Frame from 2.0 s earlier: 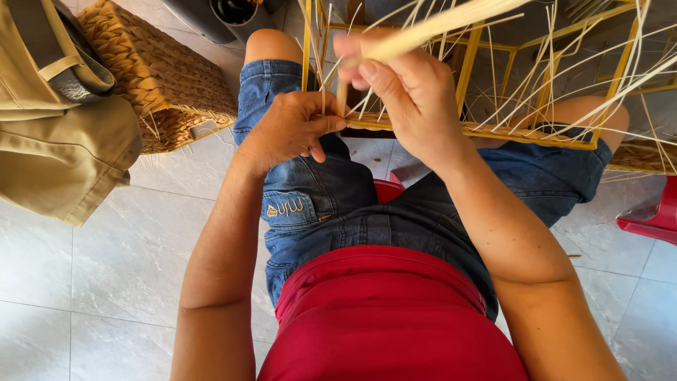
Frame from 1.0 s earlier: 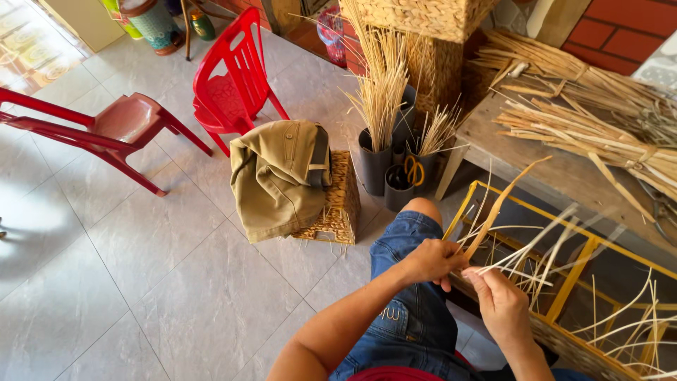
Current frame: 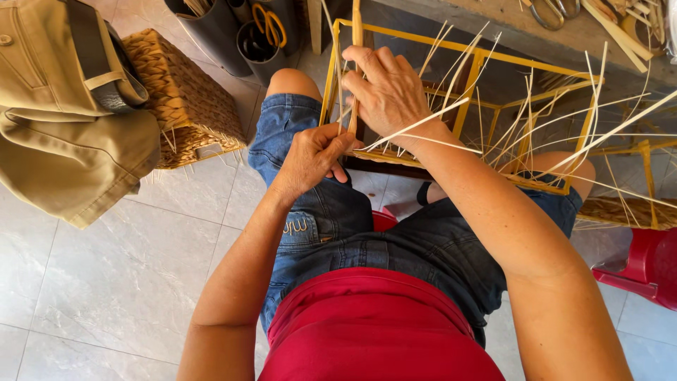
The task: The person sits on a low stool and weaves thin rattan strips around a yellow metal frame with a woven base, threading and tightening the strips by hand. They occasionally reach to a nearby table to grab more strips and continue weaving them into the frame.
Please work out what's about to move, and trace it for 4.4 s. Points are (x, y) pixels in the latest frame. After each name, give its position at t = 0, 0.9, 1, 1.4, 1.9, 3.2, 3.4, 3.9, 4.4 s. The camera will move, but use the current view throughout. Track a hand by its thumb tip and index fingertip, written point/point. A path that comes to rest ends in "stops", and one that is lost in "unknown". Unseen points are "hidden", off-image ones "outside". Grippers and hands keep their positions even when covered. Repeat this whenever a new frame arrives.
flat tan weaving strip: (357, 64) (380, 76) (380, 77) (377, 79) (369, 83) (365, 247) (371, 246) (387, 262) (381, 81)
left hand: (351, 132)/(357, 145) (347, 153)/(350, 150) (351, 157)/(348, 150) (350, 159)/(340, 152) (348, 157)/(340, 151) (346, 141)/(341, 146) (347, 140)/(342, 144) (344, 142)/(352, 146) (349, 150)/(346, 146)
right hand: (348, 82)/(347, 74) (387, 52)/(375, 65) (386, 56)/(374, 69) (384, 51)/(371, 68) (369, 67)/(360, 82) (381, 224)/(365, 210) (361, 202)/(350, 192) (354, 238)/(353, 225) (385, 125)/(388, 95)

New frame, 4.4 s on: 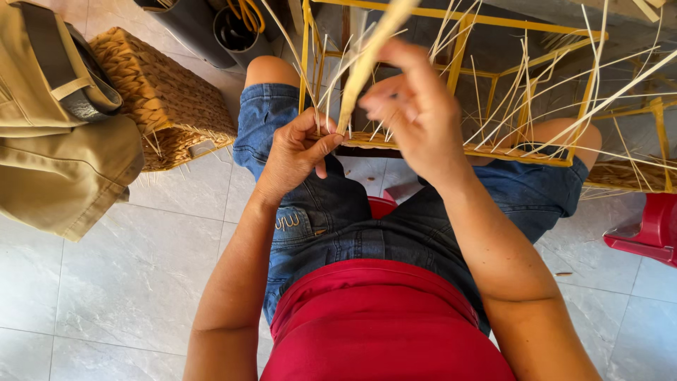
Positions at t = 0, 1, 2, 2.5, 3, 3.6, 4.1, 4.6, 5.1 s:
flat tan weaving strip: (365, 61) (370, 41) (359, 59) (358, 54) (353, 83) (350, 114) (365, 229) (452, 233) (435, 124)
right hand: (369, 111)/(370, 77) (351, 92)/(342, 79) (358, 44)/(350, 50) (357, 44)/(349, 54) (366, 101)/(365, 86) (358, 180)/(362, 175) (357, 190)/(344, 177) (393, 199)/(387, 193) (364, 120)/(357, 105)

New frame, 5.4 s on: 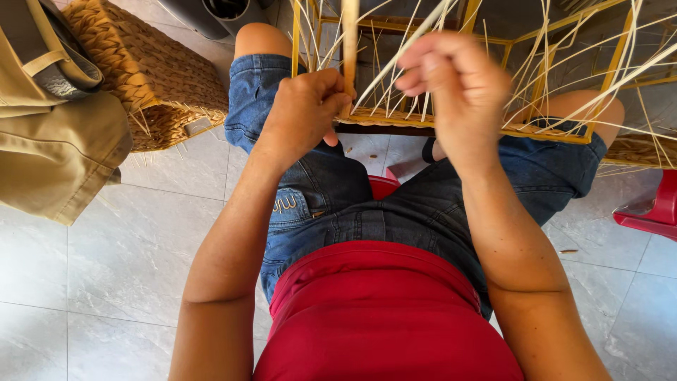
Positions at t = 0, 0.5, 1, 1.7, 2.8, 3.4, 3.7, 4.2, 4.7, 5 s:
flat tan weaving strip: (350, 42) (364, 50) (384, 37) (373, 34) (333, 51) (348, 67) (375, 73) (380, 49) (353, 165) (382, 213)
yellow metal basket frame with woven base and spokes: (460, 55) (460, 49) (457, 46) (458, 44) (444, 33) (461, 45) (464, 40) (453, 32) (448, 36) (468, 30)
left hand: (348, 96)/(347, 99) (352, 109)/(353, 96) (353, 122)/(346, 104) (350, 124)/(339, 113) (343, 114)/(337, 102) (336, 122)/(341, 97) (343, 101)/(343, 92) (333, 92)/(335, 54) (336, 94)/(334, 40) (342, 96)/(342, 47)
right hand: (424, 55)/(412, 46) (370, 17)/(358, 0) (386, 12)/(376, 31) (374, 9)/(365, 28) (350, 19)/(344, 19) (364, 44)/(364, 43) (415, 88)/(429, 51) (347, 128)/(342, 115) (361, 270)/(361, 265) (386, 174)/(365, 156)

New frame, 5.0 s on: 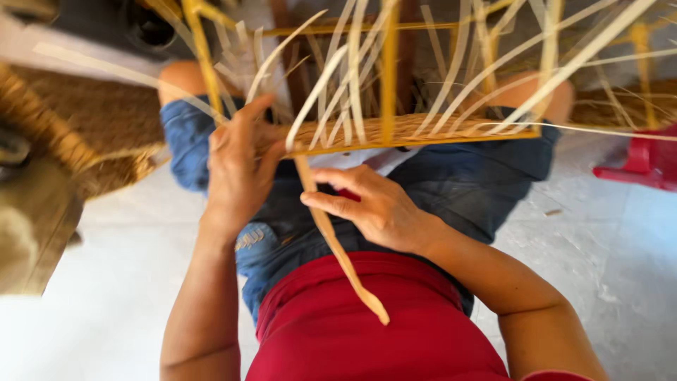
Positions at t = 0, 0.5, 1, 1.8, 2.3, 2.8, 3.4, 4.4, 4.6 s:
flat tan weaving strip: (338, 250) (394, 217) (393, 84) (277, 79) (288, 96) (285, 112) (318, 116) (304, 228) (379, 210)
yellow metal basket frame with woven base and spokes: (388, 61) (383, 65) (386, 65) (386, 62) (386, 64) (385, 69) (382, 71) (374, 73) (375, 72)
left hand: (281, 143)/(267, 100) (290, 153)/(296, 145) (281, 154)/(282, 139) (297, 157)/(285, 144) (298, 154)/(287, 143) (291, 159)/(278, 141) (296, 142)/(287, 144) (293, 144)/(276, 146) (291, 142)/(284, 140)
right hand: (337, 212)/(310, 205) (341, 209)/(333, 200) (304, 125)/(291, 120) (276, 53)/(257, 37) (286, 77)/(277, 76) (286, 92)/(276, 89) (334, 165)/(335, 156) (307, 209)/(286, 203) (339, 205)/(332, 199)

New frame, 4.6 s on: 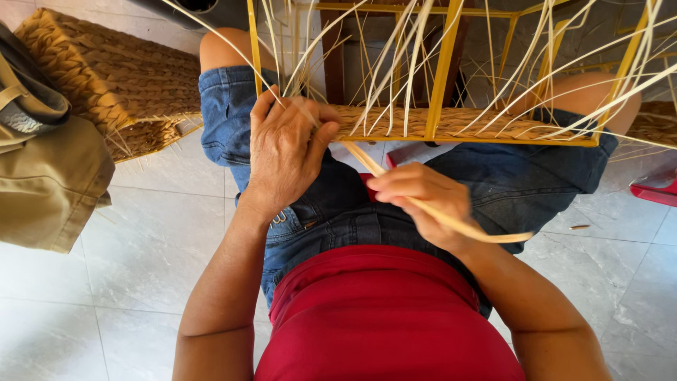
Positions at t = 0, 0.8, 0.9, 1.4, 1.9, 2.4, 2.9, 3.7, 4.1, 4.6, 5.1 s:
flat tan weaving strip: (428, 208) (329, 121) (299, 118) (355, 28) (355, 55) (352, 82) (358, 87) (351, 115) (348, 87) (354, 95) (400, 201)
yellow metal basket frame with woven base and spokes: (442, 58) (454, 46) (449, 47) (451, 41) (437, 54) (439, 58) (442, 57) (444, 57) stops
left hand: (339, 126)/(331, 122) (346, 143)/(352, 131) (342, 141)/(348, 131) (345, 122)/(340, 114) (340, 135)/(337, 120) (349, 145)/(344, 119) (349, 140)/(338, 125) (334, 143)/(331, 120) (335, 126)/(326, 126) (340, 125)/(332, 124) (346, 125)/(339, 127)
right hand: (386, 198)/(378, 191) (381, 149)/(414, 83) (360, 144)/(376, 94) (446, 182)/(416, 186) (358, 56)/(335, 45) (361, 63)/(363, 84) (359, 77)/(352, 79) (352, 106)/(348, 90) (395, 150)/(388, 141) (368, 153)/(343, 164) (445, 255)/(439, 249)

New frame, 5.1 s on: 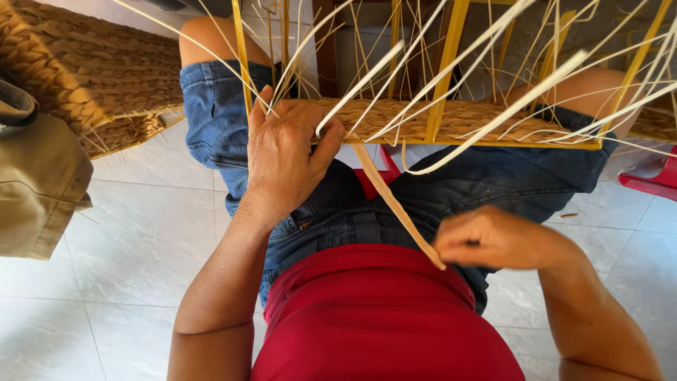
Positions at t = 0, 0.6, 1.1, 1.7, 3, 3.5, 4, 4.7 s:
flat tan weaving strip: (394, 203) (378, 214) (374, 36) (372, 39) (350, 119) (357, 118) (376, 211) (384, 132)
yellow metal basket frame with woven base and spokes: (444, 58) (445, 61) (450, 42) (457, 48) (448, 59) (447, 62) (449, 60) (447, 51)
left hand: (338, 126)/(332, 128) (338, 136)/(344, 138) (348, 124)/(344, 118) (359, 130)/(346, 111) (351, 148)/(344, 128) (354, 140)/(339, 134) (360, 139)/(336, 141) (355, 149)/(358, 132)
right hand: (438, 256)/(432, 249) (375, 212)/(377, 236) (457, 125)/(414, 156) (366, 46)/(352, 28) (367, 114)/(359, 99) (356, 165)/(343, 181) (383, 203)/(368, 201) (387, 181)/(382, 187)

